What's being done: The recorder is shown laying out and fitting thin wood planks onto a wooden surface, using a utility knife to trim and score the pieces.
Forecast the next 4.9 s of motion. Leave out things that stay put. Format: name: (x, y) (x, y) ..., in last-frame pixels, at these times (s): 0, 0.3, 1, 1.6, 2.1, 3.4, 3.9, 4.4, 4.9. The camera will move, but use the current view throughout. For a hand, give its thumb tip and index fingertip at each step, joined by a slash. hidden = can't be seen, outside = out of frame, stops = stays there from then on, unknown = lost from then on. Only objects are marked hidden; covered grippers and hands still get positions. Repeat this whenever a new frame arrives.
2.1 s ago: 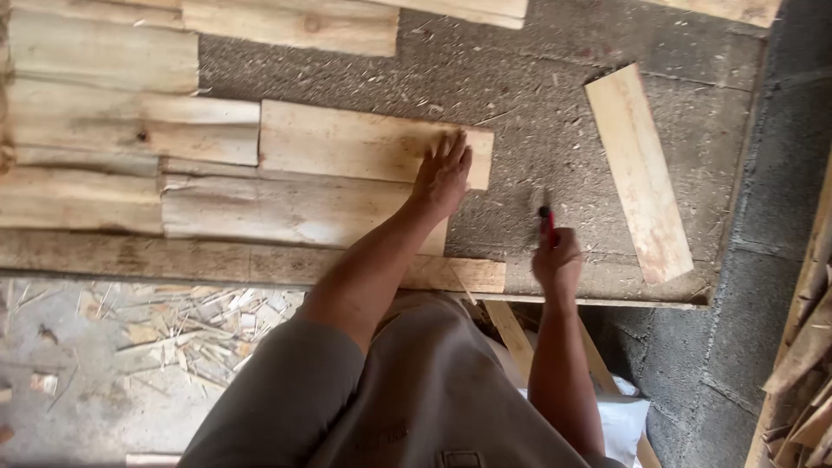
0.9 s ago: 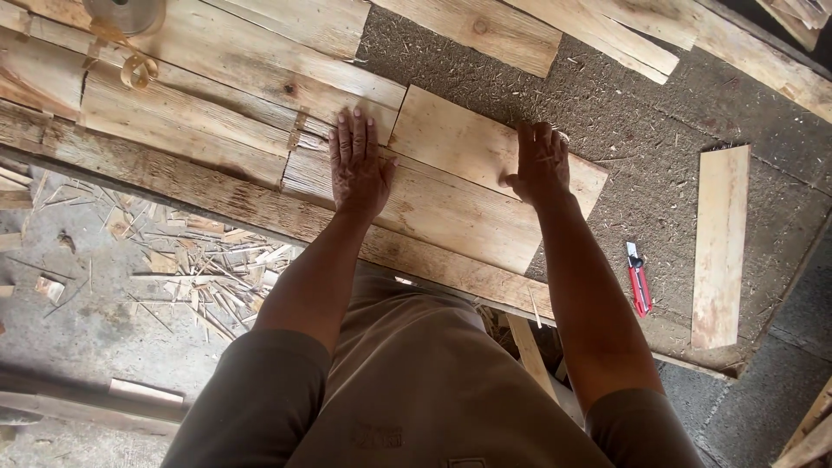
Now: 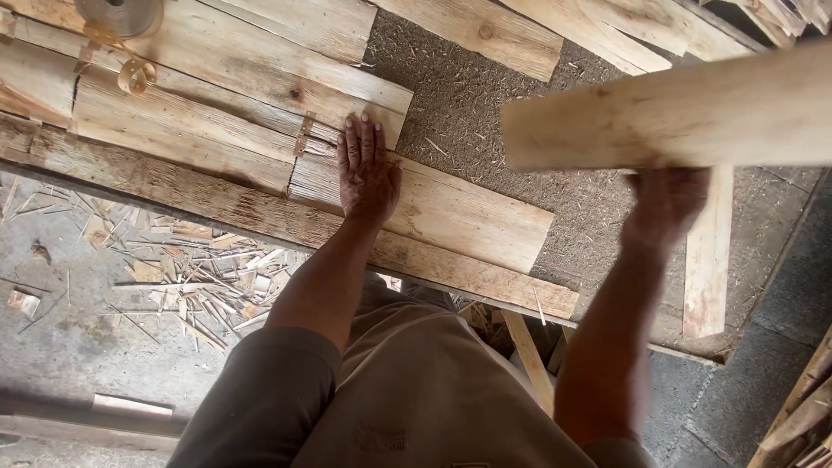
pale wood veneer plank: (689, 117) (538, 150) (516, 158) (512, 156) (503, 153) stops
left hand: (399, 160)/(376, 120) (394, 154)/(378, 118) (398, 153)/(383, 121) (407, 157)/(410, 126) (408, 156)/(410, 128) (405, 157)/(409, 128) (408, 147)/(401, 137) (420, 132)/(403, 87) (418, 134)/(423, 97)
right hand: (661, 151)/(685, 137) (520, 178)/(521, 172) (500, 180)/(499, 177) (499, 179)/(494, 181) (591, 216)/(597, 216) (469, 177)/(487, 144) (458, 183)/(466, 145) stops

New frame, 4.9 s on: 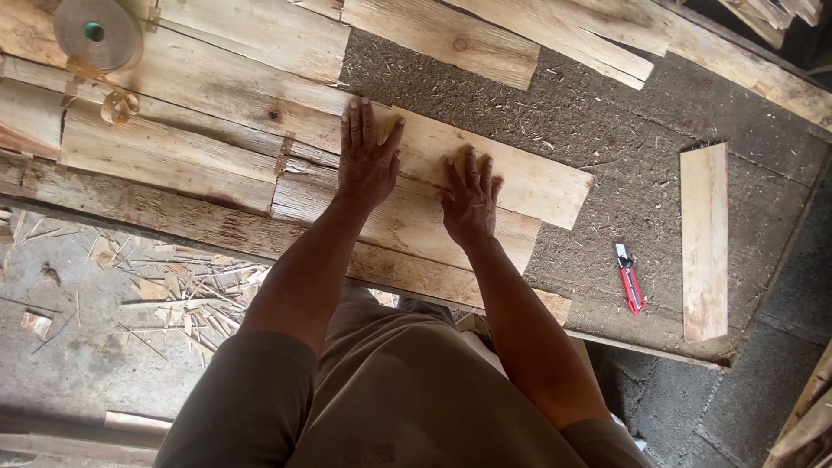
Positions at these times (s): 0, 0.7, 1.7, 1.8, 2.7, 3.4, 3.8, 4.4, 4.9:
pale wood veneer plank: (486, 165) (480, 163) (627, 147) (612, 180) (614, 192) (602, 191) (598, 190) stops
red utility knife: (629, 279) (629, 279) (629, 279) (629, 279) (610, 279) (661, 185) (669, 147) (661, 138) (665, 137)
left hand: (399, 151)/(401, 114) (410, 159)/(395, 110) (465, 196)/(465, 140) (486, 218)/(504, 166) (536, 281)/(580, 242) (535, 289)/(582, 232) (532, 285)/(579, 233) (535, 284)/(582, 232) (531, 272)/(583, 232)
right hand: (437, 195)/(445, 157) (528, 196)/(551, 156) (603, 238)/(604, 237) (596, 246)/(595, 247) (608, 290)/(623, 285) (654, 199)/(666, 176) (660, 169)/(678, 141) (638, 177)/(668, 137) (656, 165)/(676, 132)

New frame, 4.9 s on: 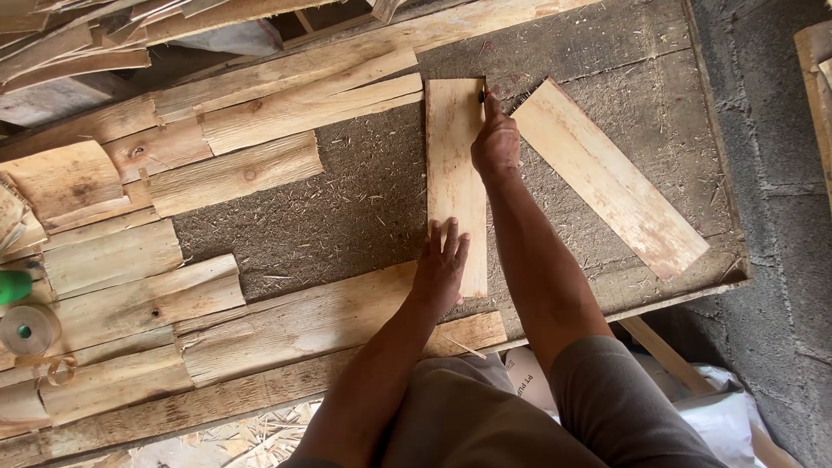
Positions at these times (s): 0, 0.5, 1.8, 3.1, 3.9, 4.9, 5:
red utility knife: (485, 103) (483, 106) (482, 129) (481, 145) (482, 153) (484, 175) (484, 177)
right hand: (497, 129)/(491, 92) (496, 139)/(489, 97) (492, 157)/(486, 123) (492, 174)/(481, 138) (495, 184)/(486, 150) (496, 199)/(489, 170) (496, 199)/(488, 173)

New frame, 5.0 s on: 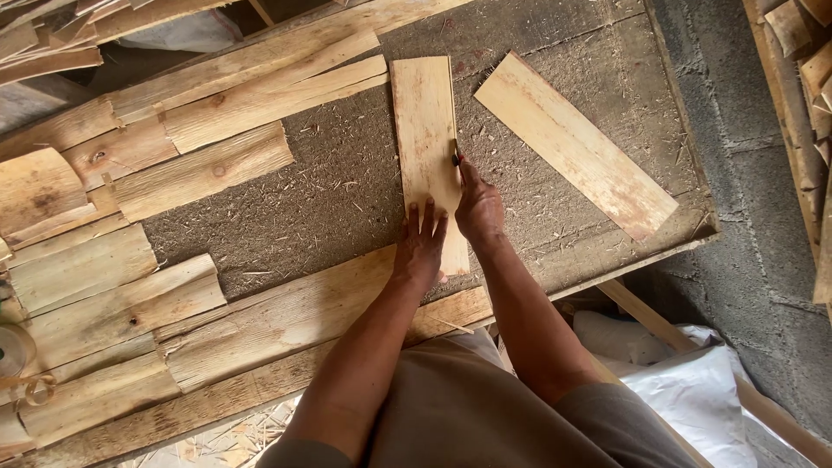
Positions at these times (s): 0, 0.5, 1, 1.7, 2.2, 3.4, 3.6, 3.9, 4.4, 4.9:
pale wood veneer plank: (429, 165) (430, 164) (429, 162) (427, 158) (428, 154) (429, 147) stops
red utility knife: (458, 164) (461, 171) (462, 180) (462, 189) (464, 201) (468, 231) (467, 238) (468, 242) (471, 253) (476, 264)
right hand: (472, 185)/(463, 160) (480, 196)/(468, 168) (479, 202)/(470, 178) (480, 212)/(468, 186) (476, 218)/(467, 199) (485, 262)/(473, 232) (483, 260)/(471, 237) (489, 273)/(476, 242) (487, 279)/(475, 253) (495, 292)/(482, 264)

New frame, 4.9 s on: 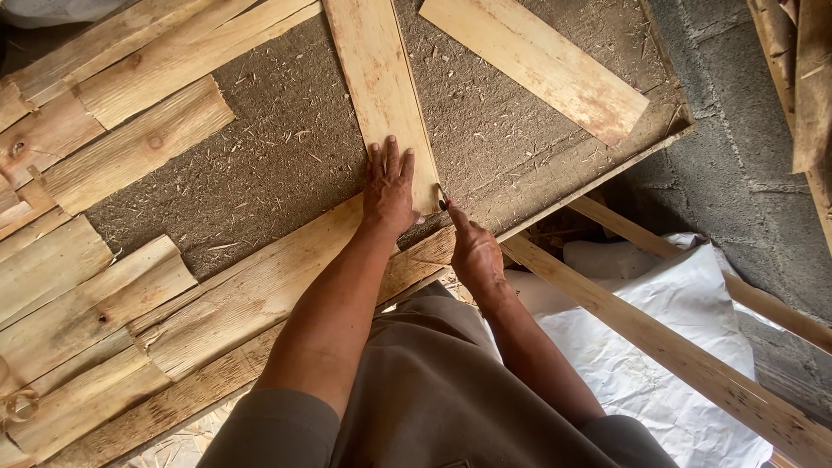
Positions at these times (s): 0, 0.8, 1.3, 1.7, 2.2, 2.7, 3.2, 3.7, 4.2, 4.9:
pale wood veneer plank: (382, 86) (382, 88) (383, 98) (386, 102) stops
red utility knife: (446, 207) (447, 224) (447, 232) (490, 192) (473, 170) stops
thin wood sliver: hidden hidden (414, 96) (414, 96) (414, 96) (419, 93) (427, 42) (162, 310) hidden hidden
left hand: (410, 212)/(406, 143) (416, 217)/(406, 142) (411, 219)/(405, 145) (407, 222)/(407, 150) (401, 235)/(389, 187) (374, 268)/(354, 229) (338, 292)/(311, 261) (256, 282)/(278, 275) outside (252, 427)/(245, 460)
right hand: (468, 229)/(451, 203) (469, 248)/(454, 219) (469, 253)/(455, 229) (507, 211)/(494, 171) (453, 174)/(458, 176) (457, 169)/(459, 171) (468, 138)/(478, 146) (327, 260)/(341, 264) (421, 74)/(396, 47) (483, 186)/(476, 188)

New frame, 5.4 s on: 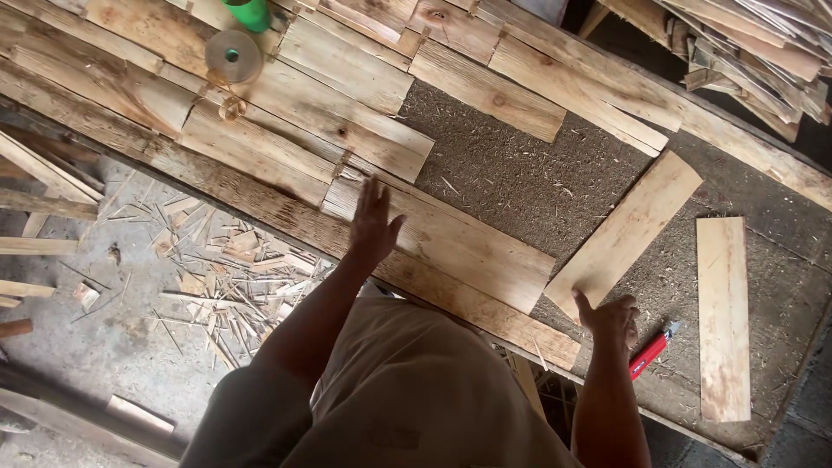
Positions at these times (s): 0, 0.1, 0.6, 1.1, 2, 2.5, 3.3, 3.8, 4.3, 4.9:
pale wood veneer plank: (624, 237) (622, 233) (614, 227) (643, 221) (519, 200) (508, 204) (500, 198) stops
left hand: (404, 214)/(383, 183) (411, 206)/(395, 171) (411, 199)/(399, 162) (410, 198)/(396, 161) (400, 192)/(398, 161) (394, 195)/(411, 167) (391, 193)/(411, 165) (386, 194)/(410, 163) (385, 195)/(409, 165) (393, 199)/(410, 167)
right hand: (572, 295)/(623, 307) (573, 289)/(628, 301) (557, 281)/(617, 295) (607, 298)/(623, 294) (621, 226)/(623, 220) (596, 217)/(599, 215) (584, 235)/(597, 229) (575, 236)/(591, 228) (569, 238)/(590, 232) (518, 235)/(516, 222)

